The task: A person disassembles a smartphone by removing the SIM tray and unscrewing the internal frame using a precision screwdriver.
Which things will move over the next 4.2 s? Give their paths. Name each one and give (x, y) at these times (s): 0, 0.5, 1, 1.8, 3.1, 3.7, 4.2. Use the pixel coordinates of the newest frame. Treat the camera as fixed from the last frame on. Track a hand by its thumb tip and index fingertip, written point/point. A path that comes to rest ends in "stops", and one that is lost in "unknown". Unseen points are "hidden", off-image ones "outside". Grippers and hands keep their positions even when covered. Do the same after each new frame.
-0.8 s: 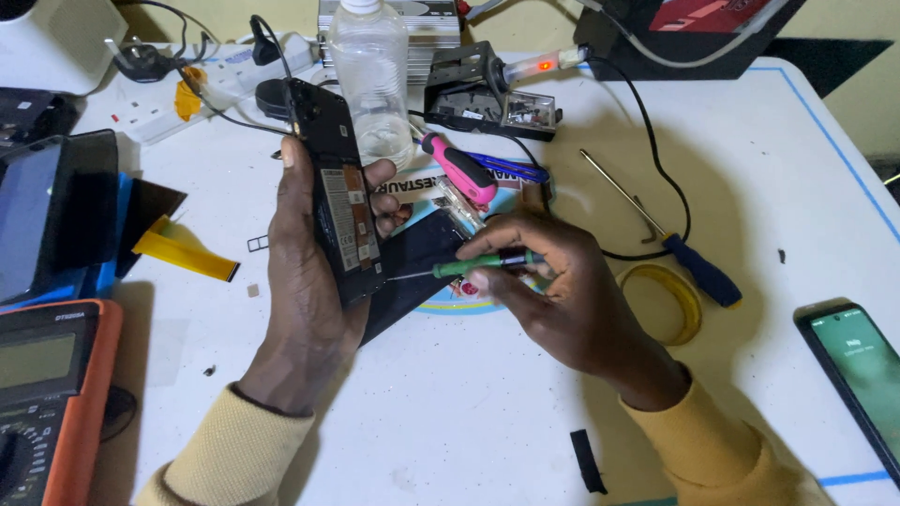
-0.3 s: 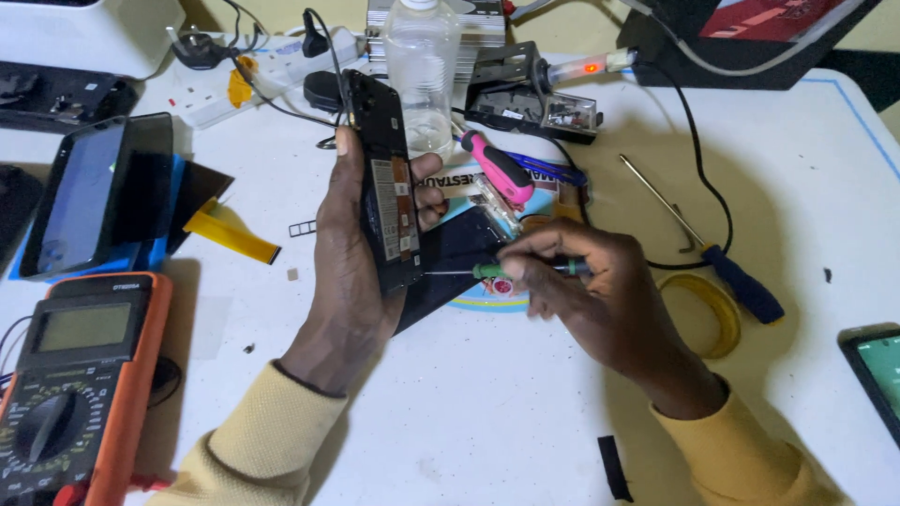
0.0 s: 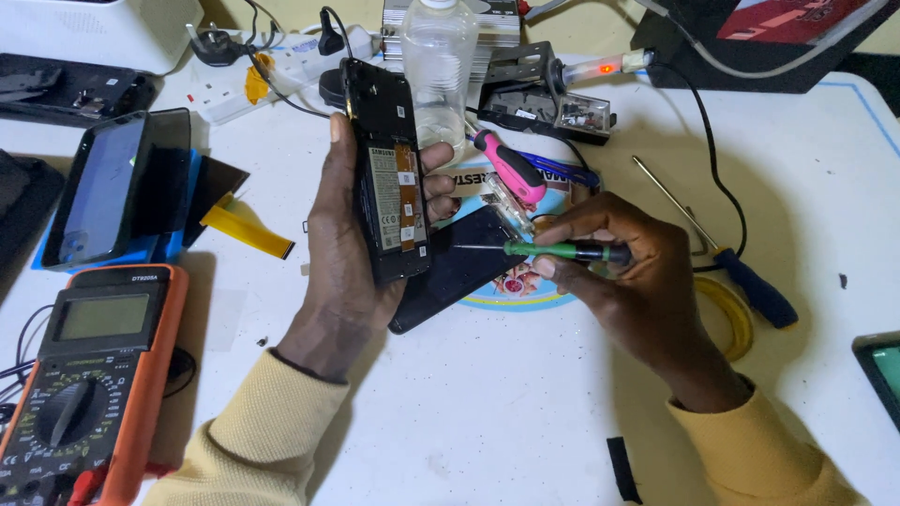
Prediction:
black smartphone with exposed battery: (388, 173) (406, 202) (410, 208) (404, 209) (427, 193) (423, 193) (419, 193)
green precision screwdriver: (548, 250) (565, 236) (564, 227) (548, 211) (505, 295) (508, 291) (520, 288)
left hand: (334, 126)/(430, 137) (382, 127)/(474, 161) (394, 133)/(475, 174) (383, 130)/(459, 180) (369, 133)/(487, 156) (362, 129)/(487, 157) (352, 127)/(486, 151)
right hand: (540, 261)/(545, 242) (560, 244)/(567, 224) (569, 237)/(575, 219) (571, 220)/(565, 203) (516, 296)/(511, 279) (518, 292)/(522, 276) (537, 282)/(537, 277)

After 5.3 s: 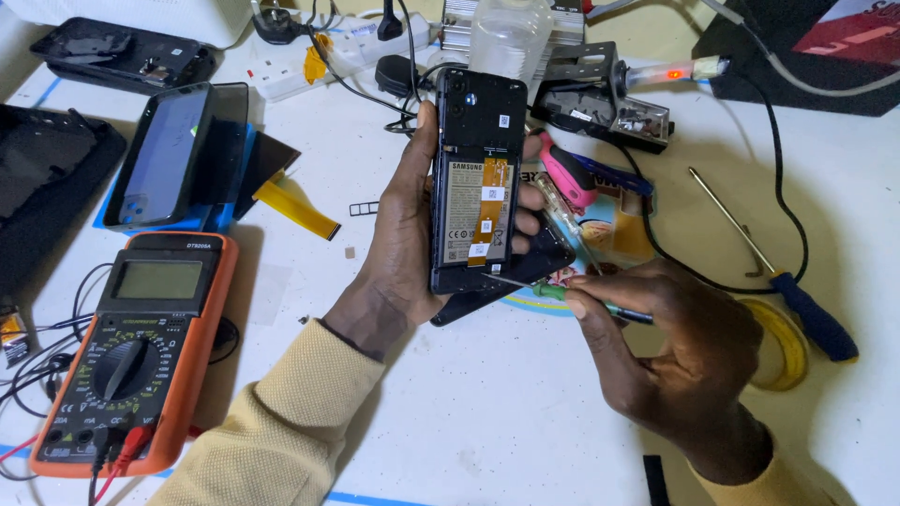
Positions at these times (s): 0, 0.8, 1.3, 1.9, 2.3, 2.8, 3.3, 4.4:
green precision screwdriver: (565, 294) (558, 281) (558, 275) (563, 279) (572, 273) (578, 279) (573, 273) (569, 276)
left hand: (419, 114)/(545, 145) (433, 117)/(519, 148) (416, 117)/(505, 143) (424, 121)/(514, 148) (428, 125)/(517, 150) (424, 125)/(514, 152) (420, 123)/(509, 149) (418, 121)/(505, 147)
right hand: (572, 295)/(582, 281) (560, 288)/(551, 270) (557, 295)/(561, 269) (572, 281)/(566, 279) (588, 281)/(582, 267) (579, 283)/(588, 259) (570, 283)/(578, 269) (567, 280)/(568, 268)

